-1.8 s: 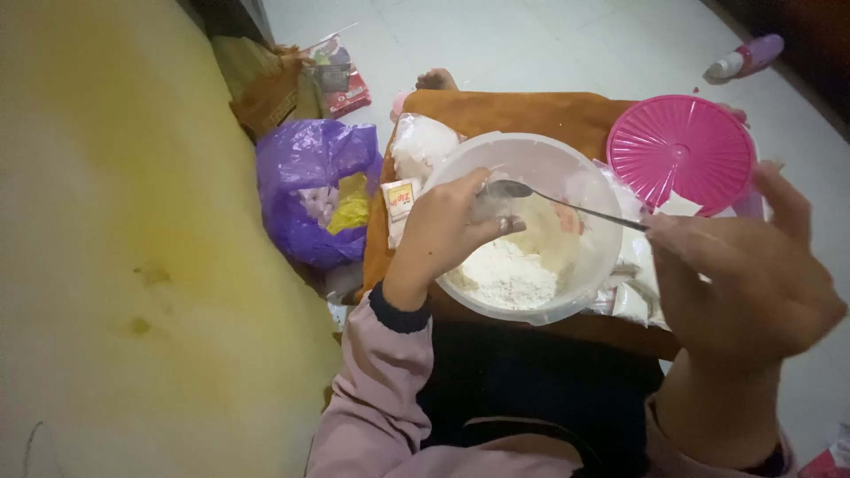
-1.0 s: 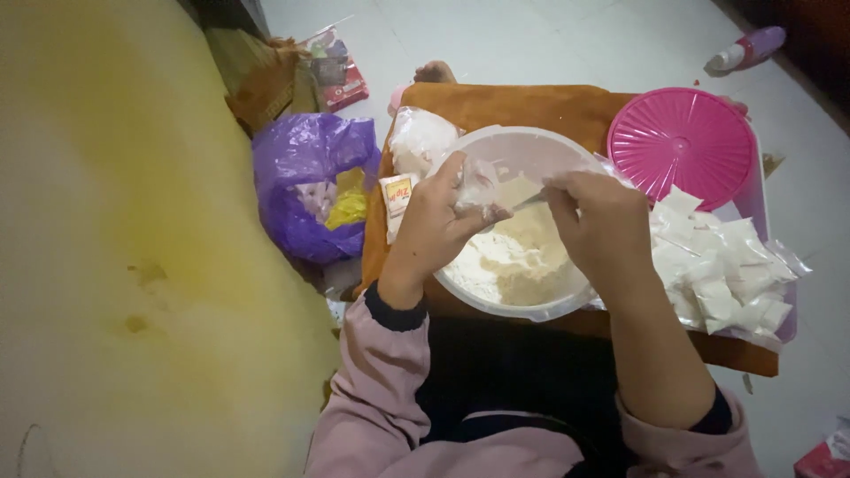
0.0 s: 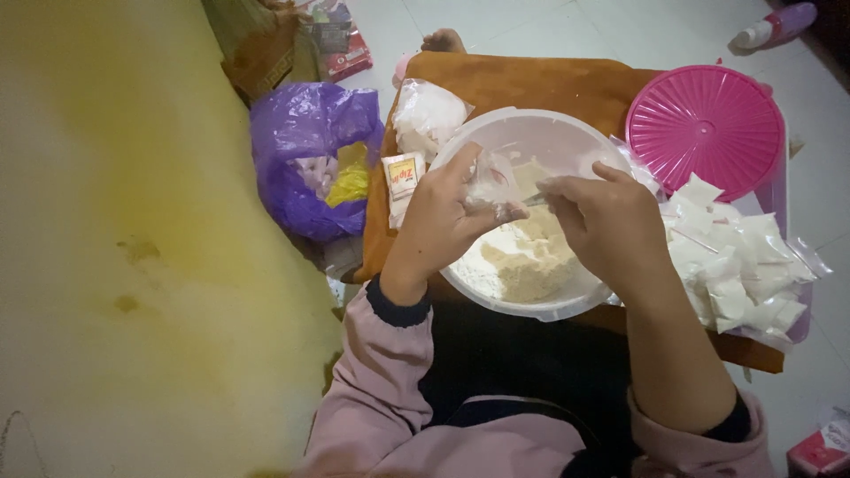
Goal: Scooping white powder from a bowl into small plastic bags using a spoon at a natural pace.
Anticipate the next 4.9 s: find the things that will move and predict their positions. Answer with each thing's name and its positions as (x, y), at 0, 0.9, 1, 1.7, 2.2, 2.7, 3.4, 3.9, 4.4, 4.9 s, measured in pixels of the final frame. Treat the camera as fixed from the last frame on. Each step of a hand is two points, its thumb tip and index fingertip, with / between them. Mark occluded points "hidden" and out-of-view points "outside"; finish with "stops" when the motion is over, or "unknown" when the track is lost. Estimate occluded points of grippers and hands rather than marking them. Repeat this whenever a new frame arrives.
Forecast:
metal spoon: (537, 198) (587, 184) (619, 171) (591, 190) (599, 199) (554, 179) (543, 198) (545, 195) (545, 193) (540, 201)
small clear plastic bag: (490, 185) (491, 182) (498, 183) (501, 193) (501, 189) (496, 182) (487, 196) (491, 199) stops
left hand: (528, 209)/(494, 179) (527, 210)/(494, 165) (528, 215)/(494, 169) (528, 218)/(507, 160) (529, 212)/(506, 157) (528, 205)/(499, 180) (520, 221)/(493, 194) stops
right hand: (556, 197)/(548, 187) (670, 151)/(667, 154) (721, 142)/(720, 138) (687, 163)/(702, 190) (689, 206)/(701, 257) (577, 158)/(573, 163) (563, 182)/(566, 176) (566, 182)/(566, 176) (566, 182)/(566, 176) (558, 195)/(557, 183)

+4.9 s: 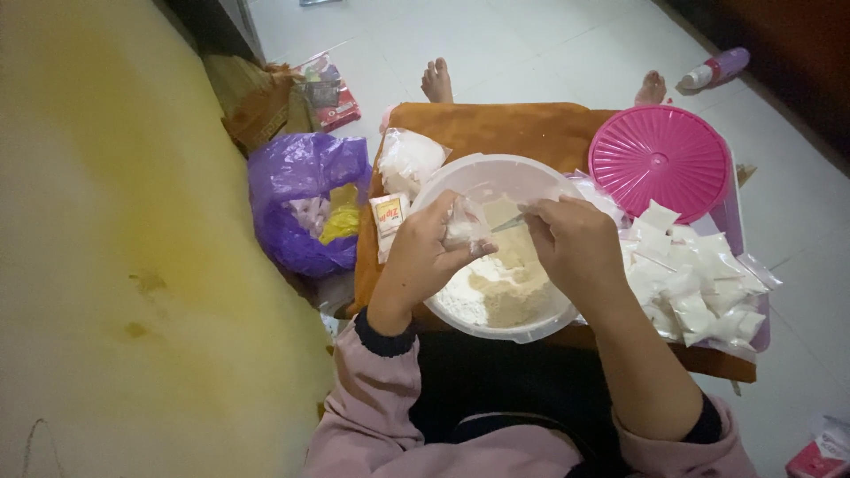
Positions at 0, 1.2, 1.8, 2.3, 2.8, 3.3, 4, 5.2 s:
metal spoon: (513, 222) (512, 218) (510, 221) (510, 221) (509, 220) (504, 217) (504, 230) (603, 194)
left hand: (496, 243)/(470, 220) (495, 244)/(469, 222) (493, 245)/(467, 227) (494, 243)/(467, 227) (494, 247)/(466, 227) (493, 249)/(463, 224) (492, 248)/(465, 221) (495, 236)/(473, 196)
right hand: (528, 216)/(526, 206) (529, 213)/(527, 203) (526, 214)/(525, 206) (527, 215)/(524, 205) (528, 217)/(524, 209) (529, 217)/(527, 210) (521, 226)/(520, 220) (702, 176)/(706, 165)

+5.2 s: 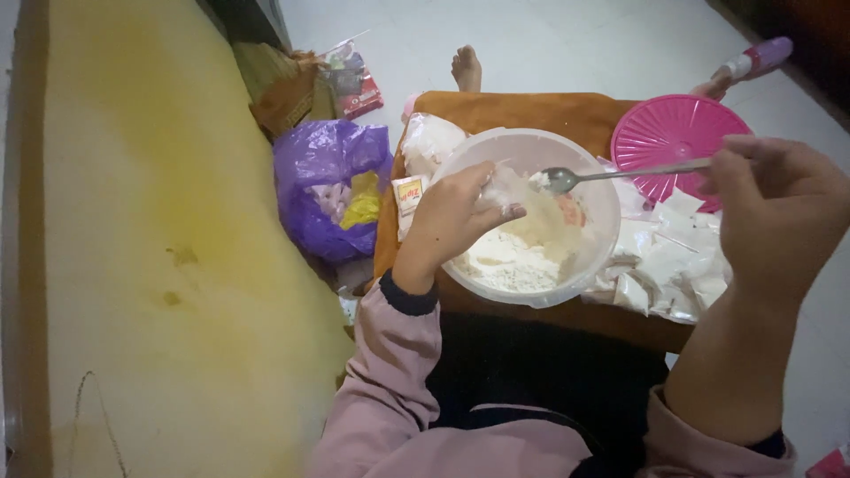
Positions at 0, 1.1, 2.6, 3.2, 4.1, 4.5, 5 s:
metal spoon: (627, 173) (605, 171) (535, 201) (536, 201) (619, 163) (562, 190) (602, 163)
left hand: (518, 211)/(496, 172) (517, 205)/(487, 191) (521, 206)/(491, 180) (520, 204)/(491, 181) (517, 216)/(495, 170) (519, 209)/(490, 184) (513, 202)/(489, 178)
right hand: (730, 154)/(735, 142) (697, 178)/(708, 203) (550, 200)/(546, 190) (551, 194)/(552, 182) (724, 143)/(728, 131) (628, 176)/(637, 182) (688, 159)/(695, 161)

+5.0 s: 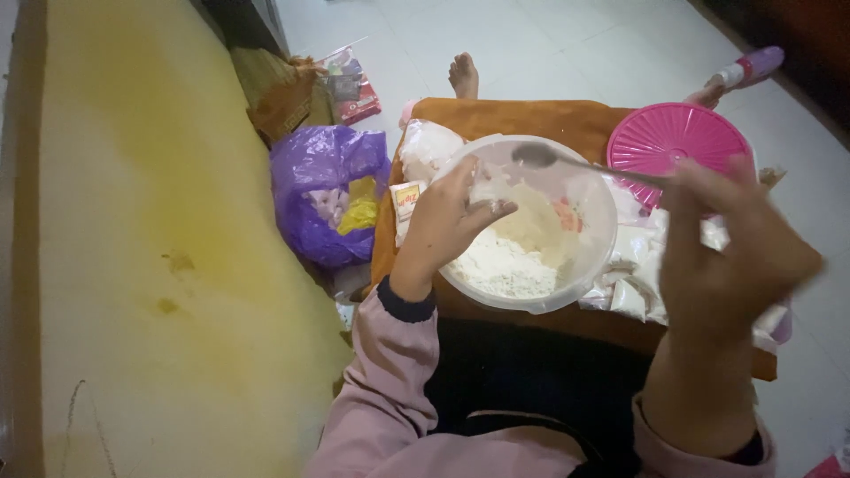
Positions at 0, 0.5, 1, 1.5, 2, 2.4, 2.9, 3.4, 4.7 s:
metal spoon: (598, 169) (530, 198) (527, 208) (523, 217) (525, 215) (546, 197) (623, 178) (608, 180) (548, 208)
small clear plastic bag: (489, 189) (487, 192) (490, 191) (489, 193) (488, 194) (489, 196) (500, 203) (499, 205) (492, 192)
left hand: (511, 208)/(487, 183) (518, 210)/(484, 184) (518, 211)/(485, 188) (517, 212)/(483, 194) (516, 212)/(485, 190) (517, 214)/(485, 194) (516, 228)/(493, 179) (516, 230)/(495, 176) (512, 209)/(485, 177)
right hand: (681, 165)/(688, 167) (545, 189)/(543, 189) (547, 203)/(541, 198) (541, 208)/(540, 201) (545, 194)/(549, 190) (588, 182)/(587, 173) (717, 157)/(724, 145) (708, 149)/(716, 142) (566, 201)/(567, 197)

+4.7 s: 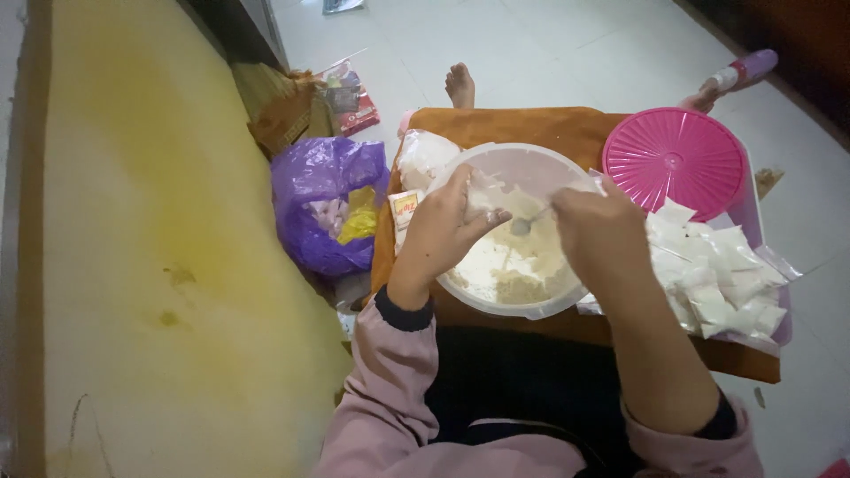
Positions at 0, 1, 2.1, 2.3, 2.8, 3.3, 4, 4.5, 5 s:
metal spoon: (542, 212) (515, 228) (600, 178) (561, 195) (592, 185) (537, 241) hidden hidden hidden
small clear plastic bag: (485, 198) (487, 198) (493, 202) (488, 202) (483, 194) (487, 196) (504, 206) (507, 213) (506, 215)
left hand: (505, 214)/(479, 183) (507, 215)/(481, 182) (507, 225)/(481, 188) (506, 221)/(482, 188) (506, 212)/(476, 179) (511, 209)/(483, 182) (509, 241)/(495, 193) (496, 208)/(494, 206) (495, 206)/(491, 206)
right hand: (559, 205)/(559, 201) (533, 219)/(532, 214) (697, 157)/(702, 143) (626, 169)/(637, 180) (679, 188)/(681, 200) (561, 237)/(548, 232) (514, 222)/(517, 214) (519, 220)/(516, 219) (521, 215)/(522, 220)

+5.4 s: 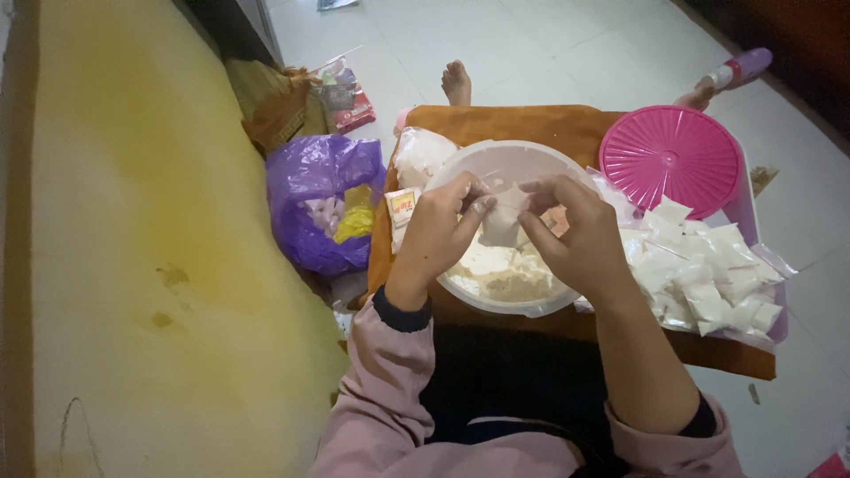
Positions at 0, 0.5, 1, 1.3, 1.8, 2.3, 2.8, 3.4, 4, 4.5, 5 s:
small clear plastic bag: (505, 214) (504, 218) (505, 220) (505, 223) (515, 219) (514, 217) (502, 224) (506, 222) (506, 216) (505, 213) (635, 177)
left hand: (490, 199)/(486, 202) (497, 210)/(492, 205) (501, 229)/(499, 197) (499, 227)/(492, 199) (492, 218)/(480, 195) (486, 215)/(471, 198) (498, 227)/(481, 209) (484, 217)/(465, 207) (504, 236)/(484, 195) (501, 238)/(486, 195) (507, 232)/(492, 194)
right hand: (523, 213)/(523, 193) (522, 217)/(518, 191) (512, 224)/(513, 199) (518, 221)/(525, 203) (534, 208)/(553, 192) (537, 207)/(553, 186) (514, 224)/(509, 200) (528, 216)/(539, 185) (521, 217)/(523, 213) (519, 215)/(524, 215) (669, 166)/(673, 164)

